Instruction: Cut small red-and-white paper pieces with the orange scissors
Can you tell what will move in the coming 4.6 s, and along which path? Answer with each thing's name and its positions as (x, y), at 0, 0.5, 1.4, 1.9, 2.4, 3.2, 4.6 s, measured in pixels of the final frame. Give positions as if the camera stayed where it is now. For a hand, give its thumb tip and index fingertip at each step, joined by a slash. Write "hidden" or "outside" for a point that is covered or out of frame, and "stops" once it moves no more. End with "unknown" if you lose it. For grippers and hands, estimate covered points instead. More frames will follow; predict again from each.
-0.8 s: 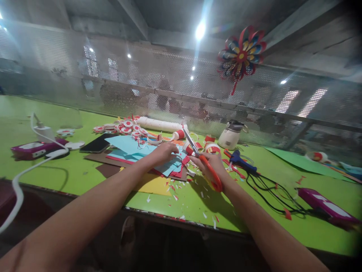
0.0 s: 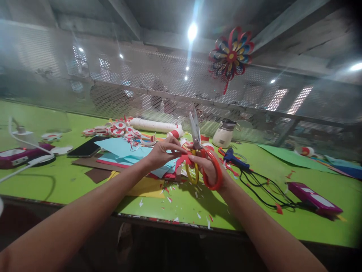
orange-handled scissors: (199, 148) (203, 147) (205, 145) (212, 145) (198, 151) (186, 161) (184, 160)
red paper cup piece: (182, 160) (189, 150) (187, 160) (190, 152) (170, 130) (172, 133) (171, 133)
left hand: (183, 154)/(187, 151) (187, 160)/(188, 160) (184, 161)/(183, 164) (184, 158)/(184, 157) (165, 134)/(163, 134) (166, 137)/(165, 137) (166, 137)/(164, 137)
right hand: (191, 156)/(188, 147) (193, 153)/(194, 145) (195, 151)/(196, 144) (200, 148)/(202, 142) (186, 154)/(187, 155) (179, 162)/(181, 170) (178, 162)/(182, 171)

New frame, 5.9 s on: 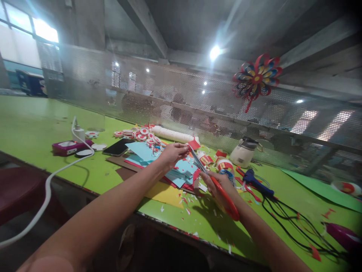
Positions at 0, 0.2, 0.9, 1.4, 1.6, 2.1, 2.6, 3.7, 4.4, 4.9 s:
orange-handled scissors: (207, 174) (207, 174) (208, 173) (208, 173) (208, 173) (209, 174) (208, 173) hidden (213, 168) (213, 167)
red paper cup piece: (194, 145) (194, 146) (180, 165) stops
small red-and-white paper snippet: hidden hidden (188, 150) (188, 149) (188, 148) (181, 143) (182, 144) (203, 174) (204, 180) (204, 178)
left hand: (190, 149)/(188, 149) (189, 149)/(188, 149) (188, 151)/(188, 150) (187, 150)/(187, 150) (186, 149)/(186, 148) (180, 142)/(179, 141) (183, 143)/(182, 143) (189, 161)/(191, 156) (201, 177)/(207, 168) (204, 183)/(212, 173)
right hand: (201, 173)/(204, 186) (201, 174)/(201, 184) (202, 175)/(204, 186) (203, 174)/(205, 183) (203, 174)/(203, 181) (202, 173)/(201, 174) (201, 174)/(201, 173) unknown

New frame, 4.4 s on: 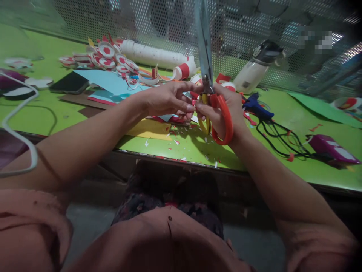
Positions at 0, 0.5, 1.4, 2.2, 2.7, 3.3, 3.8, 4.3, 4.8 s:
orange-handled scissors: (208, 87) (208, 84) (208, 90) (214, 86) (200, 96) (213, 89) (217, 97) (216, 112) (217, 115)
small red-and-white paper snippet: (194, 107) (194, 104) (197, 104) (195, 97) (194, 98) (178, 51) (171, 49) (178, 64) (178, 69)
left hand: (191, 104)/(199, 91) (194, 111)/(205, 97) (199, 106)/(198, 112) (194, 98)/(197, 106) (196, 114)/(197, 113) (179, 50)/(176, 54) (174, 46)/(171, 50) (182, 56)/(177, 64) (181, 63)/(175, 66)
right hand: (196, 105)/(195, 92) (196, 104)/(196, 93) (200, 102)/(198, 88) (199, 99)/(198, 87) (193, 105)/(189, 96) (204, 85)/(201, 99) (209, 96)/(211, 112) (211, 115)/(205, 121) (212, 118)/(207, 126)

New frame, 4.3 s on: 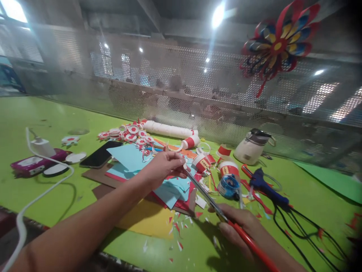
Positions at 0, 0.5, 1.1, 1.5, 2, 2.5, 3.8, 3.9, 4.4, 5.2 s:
left hand: (188, 161)/(184, 165) (187, 163)/(182, 166) (187, 166)/(183, 168) (187, 167)/(183, 168) (186, 166)/(183, 168) (187, 167)/(182, 169) (186, 162)/(182, 166) (185, 160)/(181, 164) (182, 155)/(181, 160) (183, 157)/(184, 161)
right hand: (217, 223)/(211, 220) (218, 226)/(214, 229) (218, 227)/(210, 221) (218, 229)/(213, 229) (218, 227)/(211, 225) (217, 228)/(209, 222) (218, 230)/(208, 216) (218, 229)/(207, 213) (217, 224)/(208, 218) (216, 224)/(206, 216)

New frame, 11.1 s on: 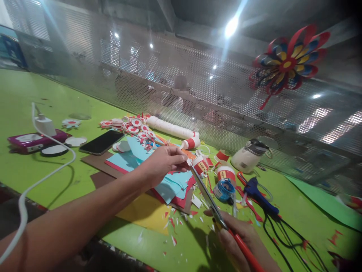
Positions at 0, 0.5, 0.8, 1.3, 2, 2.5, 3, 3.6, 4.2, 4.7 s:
right hand: (219, 229)/(206, 215) (219, 232)/(205, 219) (219, 232)/(207, 221) (218, 231)/(207, 223) (218, 231)/(208, 227) (215, 230)/(206, 224) (212, 236)/(208, 234) (214, 227)/(207, 216) (211, 232)/(208, 225) (213, 228)/(210, 227)

